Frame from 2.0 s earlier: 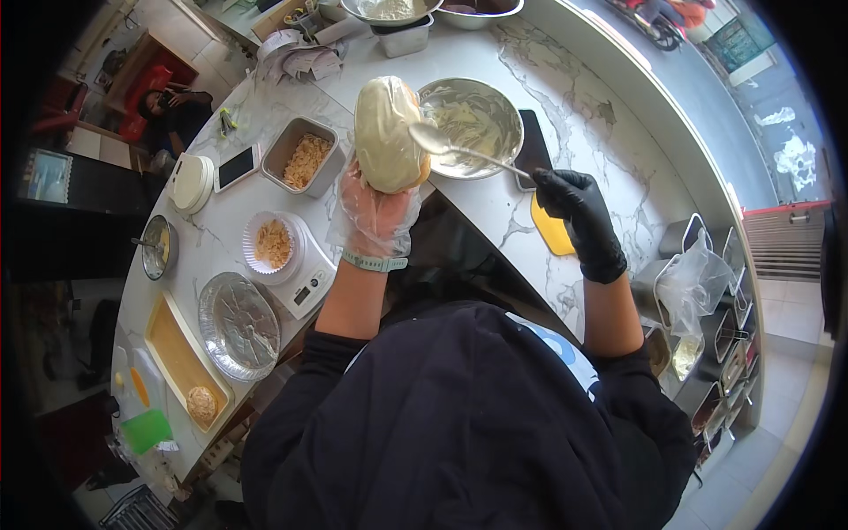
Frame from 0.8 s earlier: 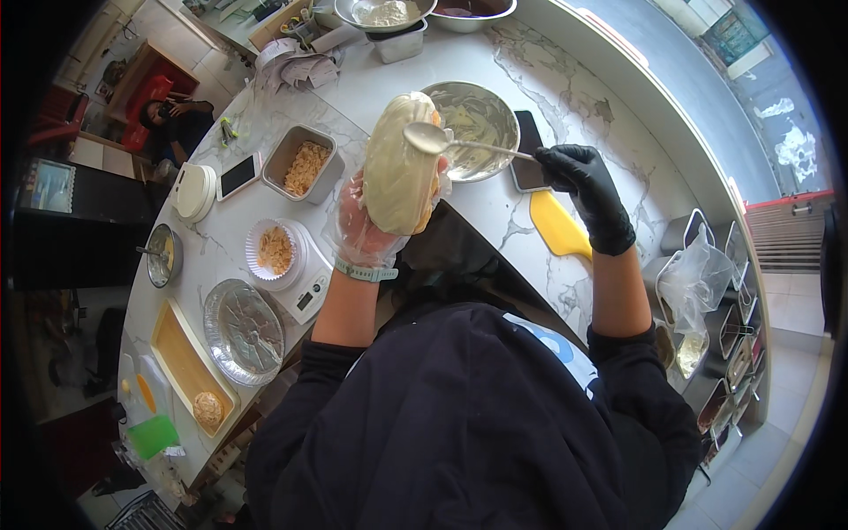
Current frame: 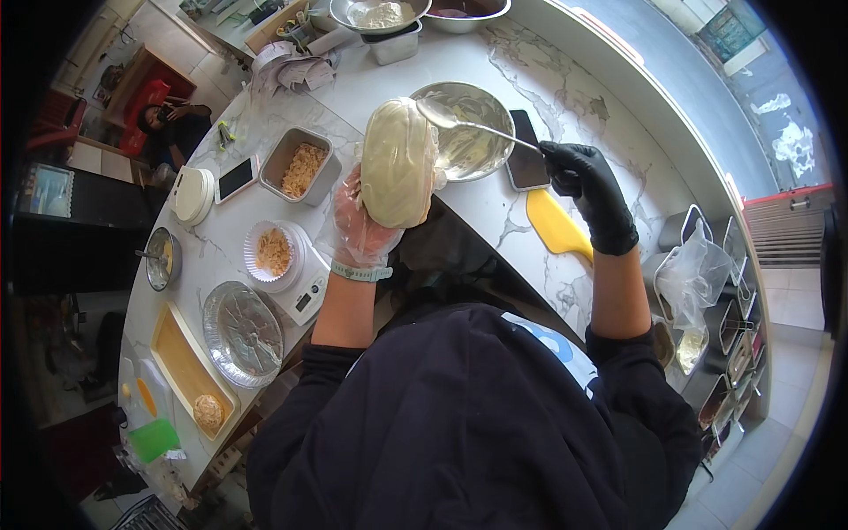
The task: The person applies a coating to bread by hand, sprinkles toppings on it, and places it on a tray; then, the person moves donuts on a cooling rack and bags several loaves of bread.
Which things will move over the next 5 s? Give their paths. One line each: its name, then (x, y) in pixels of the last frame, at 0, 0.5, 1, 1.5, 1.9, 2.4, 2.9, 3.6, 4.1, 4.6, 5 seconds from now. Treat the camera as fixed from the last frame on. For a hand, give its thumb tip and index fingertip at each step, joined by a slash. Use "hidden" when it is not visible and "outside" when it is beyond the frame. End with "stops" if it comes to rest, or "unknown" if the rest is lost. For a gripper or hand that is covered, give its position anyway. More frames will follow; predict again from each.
oval cream-coated bread loaf: (400, 162) (395, 159) (395, 161) (398, 162) (402, 162) (395, 154) (404, 157) (416, 172) (402, 160) (413, 168) (423, 184)
long metal spoon: (480, 127) (468, 127) (469, 121) (460, 132) (460, 128) (473, 129) (456, 165) (440, 118) (459, 183) (468, 182) (449, 142)
left hand: (363, 158)/(398, 136) (366, 158)/(394, 137) (366, 158)/(395, 135) (363, 157)/(394, 132) (360, 155)/(393, 132) (345, 147)/(390, 119) (346, 154)/(392, 130) (349, 161)/(410, 138) (335, 161)/(395, 134) (343, 157)/(408, 133) (356, 165)/(421, 149)
right hand: (550, 143)/(548, 167) (536, 147)/(538, 170) (532, 142)/(531, 165) (523, 143)/(521, 166) (524, 135)/(521, 156) (533, 146)/(526, 159) (520, 166)/(523, 182) (500, 105)/(507, 127) (515, 173)/(528, 185) (527, 171)/(532, 181) (508, 128)/(514, 147)

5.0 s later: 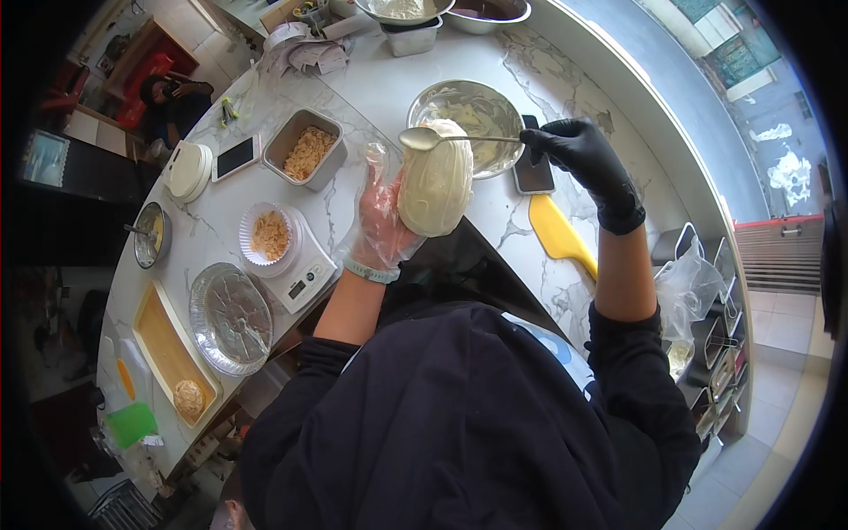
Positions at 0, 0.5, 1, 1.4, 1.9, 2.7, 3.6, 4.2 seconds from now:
oval cream-coated bread loaf: (435, 178) (401, 155) (403, 160) (372, 175) (229, 350) (219, 331) (222, 312) (221, 314)
long metal spoon: (466, 138) (483, 153) (451, 132) (478, 126) (475, 139) (469, 169) stops
left hand: (369, 151)/(435, 142) (336, 157)/(396, 134) (335, 159)/(397, 133) (304, 194)/(356, 147) (207, 390)/(210, 347) (199, 359)/(204, 320) (200, 339)/(204, 299) (197, 339)/(203, 300)
right hand: (528, 131)/(530, 150) (546, 157)/(541, 172) (513, 129)/(517, 151) (541, 121)/(545, 136) (395, 135)/(387, 125) (285, 213)/(277, 206) (186, 311)/(187, 301) (184, 314)/(182, 310)

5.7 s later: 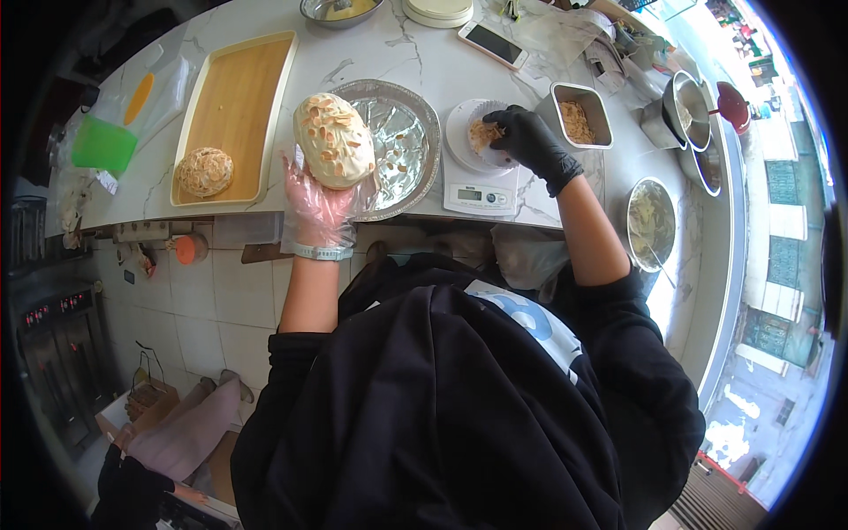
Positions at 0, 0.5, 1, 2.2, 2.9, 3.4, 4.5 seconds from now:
oval cream-coated bread loaf: (334, 140) (362, 134) (371, 134) hidden (353, 134) (360, 139) (367, 138)
left hand: (280, 146)/(324, 119) (305, 137)/(352, 107) (321, 127)/(357, 103) unknown
right hand: (493, 149)/(484, 117) (472, 114)/(461, 107) (347, 109)/(342, 101) (340, 65)/(328, 69) (496, 144)/(488, 116) (491, 111)/(482, 104) (381, 71)/(367, 66)

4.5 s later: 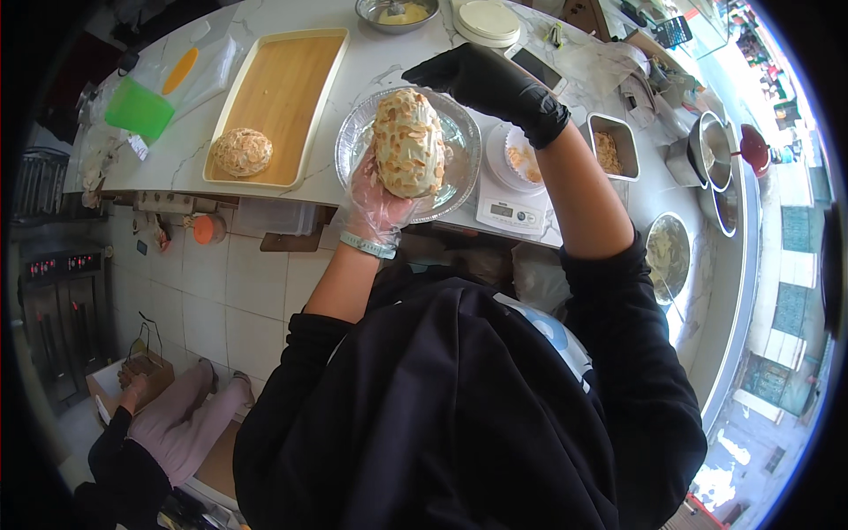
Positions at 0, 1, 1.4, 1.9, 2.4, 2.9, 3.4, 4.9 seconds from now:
oval cream-coated bread loaf: (408, 143) (408, 146) (410, 145) (401, 141) (394, 140) (383, 137) (402, 138) (387, 139)
left hand: (377, 133)/(411, 116) (382, 137)/(415, 120) (384, 134)/(415, 117) (375, 135)/(402, 115) (364, 136)/(392, 115) (354, 137)/(380, 117) (375, 133)/(400, 113) (361, 137)/(382, 117)
right hand: (431, 80)/(417, 74) (517, 148)/(513, 139) (442, 99)/(432, 91) (417, 109)/(401, 111) (494, 93)/(489, 93) (509, 166)/(501, 141) (485, 143)/(479, 134) (512, 177)/(506, 148)

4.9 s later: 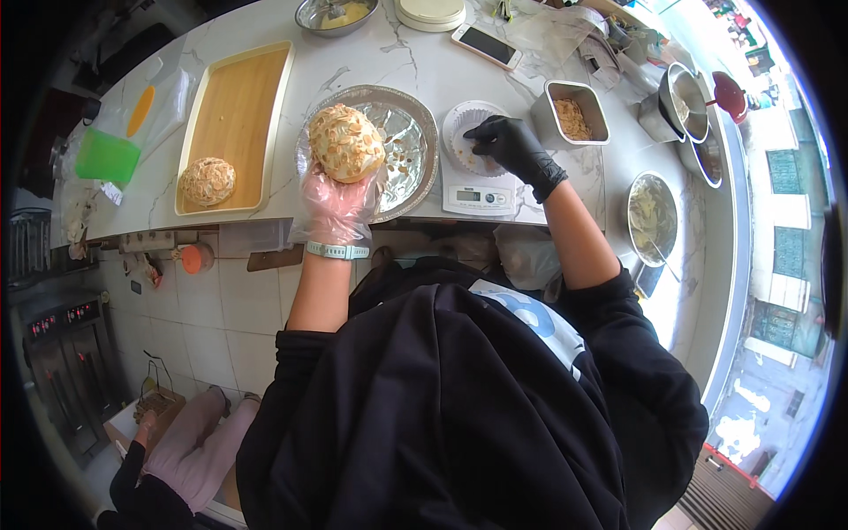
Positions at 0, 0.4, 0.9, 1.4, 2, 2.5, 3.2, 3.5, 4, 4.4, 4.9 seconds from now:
oval cream-coated bread loaf: (346, 143) (357, 140) (373, 139) (354, 141) (367, 137) (363, 137) (342, 142) (335, 139) (322, 133) (308, 128) (307, 146)
white fluted paper cup: (476, 138) (476, 138) (476, 138) (476, 138) (381, 61) (341, 79) (475, 91) (486, 130) stops
round foil pan: (372, 151) (372, 151) (372, 151) (372, 151) (372, 151) (372, 151) (372, 151) (372, 151) (373, 157) (356, 121) (358, 146)
left hand: (319, 146)/(338, 122) (328, 144)/(352, 119) (346, 140)/(370, 116) (325, 142)/(348, 119) (335, 135)/(362, 112) (333, 135)/(357, 110) (314, 144)/(339, 117) unknown
right hand: (479, 161)/(469, 132) (474, 152)/(466, 146) (402, 112)/(387, 105) (507, 114)/(512, 99) (452, 45)/(458, 42) (407, 65)/(414, 54) (521, 85)/(526, 89) (521, 119)/(523, 116) (409, 95)/(409, 90) (414, 67)/(418, 60) (388, 122)/(377, 105)

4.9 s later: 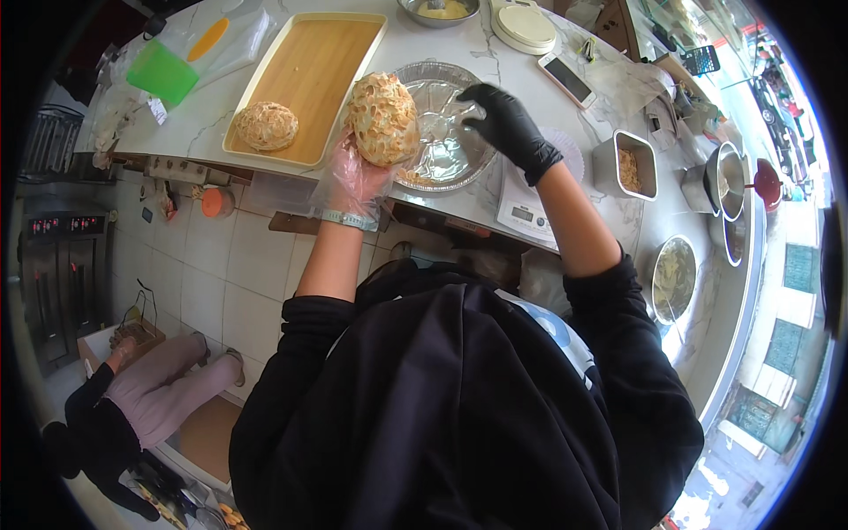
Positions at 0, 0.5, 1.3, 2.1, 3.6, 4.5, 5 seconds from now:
oval cream-coated bread loaf: (383, 119) (385, 114) (395, 113) (407, 110) (414, 111) (428, 111) (432, 111)
left hand: (353, 117)/(381, 100) (349, 115)/(377, 98) (364, 106)/(390, 88) (378, 98)/(404, 79) (385, 101)/(415, 85) (398, 96)/(427, 88) (400, 96)/(429, 87)
right hand: (467, 123)/(462, 103) (420, 188)/(395, 172) (450, 163)/(447, 159) (517, 76)/(509, 66) (459, 66)/(435, 55) (431, 78)/(427, 75) (433, 77)/(424, 76)

